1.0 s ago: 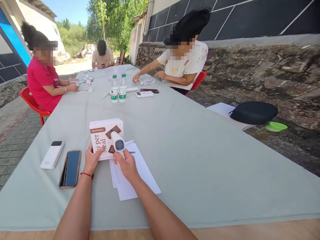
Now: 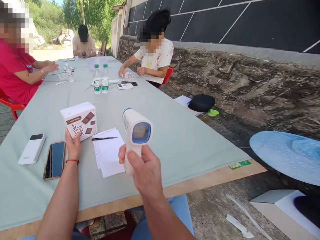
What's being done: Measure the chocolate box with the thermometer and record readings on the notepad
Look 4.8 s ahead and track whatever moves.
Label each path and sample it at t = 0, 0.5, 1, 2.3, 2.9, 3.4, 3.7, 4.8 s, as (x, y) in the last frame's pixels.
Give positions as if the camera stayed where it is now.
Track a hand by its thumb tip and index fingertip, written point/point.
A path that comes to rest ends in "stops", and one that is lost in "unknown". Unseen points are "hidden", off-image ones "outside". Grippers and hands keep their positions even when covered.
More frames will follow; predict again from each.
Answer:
white chocolate box: (79, 122) (84, 127) stops
white and blue infrared thermometer: (136, 137) (153, 135) (136, 137) (136, 144) stops
black pen: (105, 138) (105, 138) (105, 138) (125, 163) stops
left hand: (79, 132)/(73, 126) (89, 138)/(86, 145) (110, 163)/(101, 141) (110, 173)/(107, 148) stops
right hand: (128, 149)/(123, 153) (142, 145)/(142, 144) (138, 144)/(138, 136) (112, 165)/(114, 166) stops

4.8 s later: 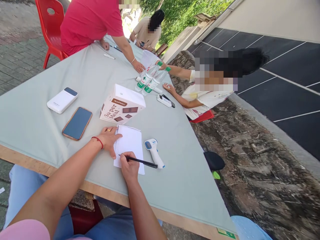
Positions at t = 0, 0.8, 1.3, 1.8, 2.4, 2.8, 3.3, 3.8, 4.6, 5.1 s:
white chocolate box: (122, 105) (122, 105) (122, 105) (121, 104) (119, 100) (122, 108) (126, 109) (128, 108) (129, 108) (121, 97)
white and blue infrared thermometer: (154, 152) (154, 152) (154, 152) (154, 152) (171, 137) (131, 129) (132, 128) (134, 128) (232, 138) (158, 136)
black pen: (139, 161) (138, 160) (140, 167) (135, 136) (138, 136) stops
left hand: (116, 160)/(122, 137) (115, 160)/(122, 137) (115, 154)/(121, 139) (109, 110)/(96, 97) (112, 112)/(102, 101) (113, 112)/(109, 107) (115, 112)/(108, 107) (115, 111)/(109, 106) (115, 112)/(109, 106) (110, 107)/(102, 102)
right hand: (122, 154)/(122, 157) (123, 154)/(123, 157) (135, 151)/(134, 149) (137, 147)/(143, 141) (159, 140)/(162, 138) (119, 131)/(113, 133) (119, 131)/(115, 133) (119, 131)/(116, 130) (145, 145)/(140, 140) (149, 142)/(149, 140)

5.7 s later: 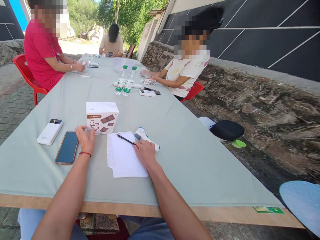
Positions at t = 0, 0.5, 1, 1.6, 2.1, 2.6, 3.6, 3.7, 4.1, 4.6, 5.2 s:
black pen: (127, 140) (142, 168) (136, 168) (134, 169) (134, 168) (134, 168) (134, 169) (135, 169) (134, 170) (136, 169) (142, 171)
left hand: (94, 130)/(89, 126) (116, 169)/(117, 146) stops
right hand: (136, 144)/(134, 145) (126, 162)/(124, 161) (120, 167)/(121, 170) (120, 168)/(120, 171) (119, 168)/(120, 171) (120, 169)/(121, 172) (121, 168)/(122, 171) (121, 168)/(122, 171) (121, 168)/(122, 171) (122, 168)/(123, 170) (131, 158)/(128, 155)

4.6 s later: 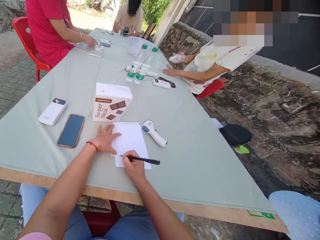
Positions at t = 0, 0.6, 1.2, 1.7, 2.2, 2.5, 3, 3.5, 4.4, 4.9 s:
white chocolate box: (112, 103) (112, 103) (104, 98) (114, 103) (126, 108) (128, 111) (131, 114) (131, 114) (106, 93) (112, 98)
white and blue infrared thermometer: (154, 133) (154, 133) (151, 125) (146, 124) (154, 126) (142, 129) (143, 126) (142, 126) (146, 129) (140, 127)
black pen: (140, 159) (146, 163) (126, 123) stops
left hand: (117, 155)/(120, 135) (114, 154)/(118, 135) (96, 111)/(86, 103) unknown
right hand: (124, 156)/(125, 159) (135, 148)/(132, 145) (138, 131)/(140, 122) (144, 132)/(148, 124) (142, 133)/(141, 125) (133, 138)/(129, 134) (135, 133)/(131, 136) (133, 134)/(130, 136) (137, 141)/(131, 136) (136, 136)/(139, 128)

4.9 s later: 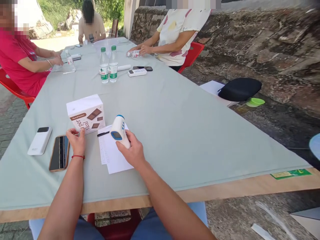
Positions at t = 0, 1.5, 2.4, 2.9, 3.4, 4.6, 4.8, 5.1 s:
white chocolate box: (86, 115) (82, 124) stops
white and blue infrared thermometer: (119, 131) (136, 140) stops
black pen: (103, 134) (129, 161) (122, 165) (120, 165) (122, 166) (120, 170) stops
left hand: (83, 129)/(77, 129) (111, 169)/(109, 161) stops
right hand: (118, 141)/(121, 132) (114, 160)/(115, 159) (112, 162)/(113, 165) (112, 163)/(114, 165) stops

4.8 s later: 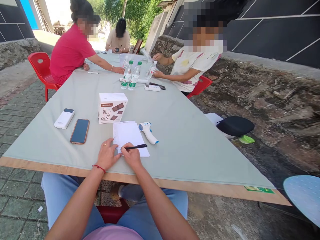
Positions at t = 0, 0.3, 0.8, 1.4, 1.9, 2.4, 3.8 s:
white chocolate box: (113, 107) (113, 107) (113, 107) (113, 107) (114, 100) (110, 124) (110, 124)
white and blue infrared thermometer: (148, 133) (148, 133) (148, 133) (142, 123) (140, 125) (119, 146) (120, 149)
black pen: (134, 147) (136, 147) (139, 148) (132, 121) stops
left hand: (119, 154)/(118, 147) (120, 154)/(119, 148) (119, 154)/(117, 147) (110, 136)/(105, 130) (107, 107)/(98, 101) (101, 127)/(97, 123) (102, 130)/(97, 121)
right hand: (123, 148)/(123, 151) (124, 148)/(124, 150) (132, 140)/(130, 139) (140, 128)/(145, 126) (136, 127)/(133, 127) (115, 149)/(114, 152) (116, 152)/(114, 155)

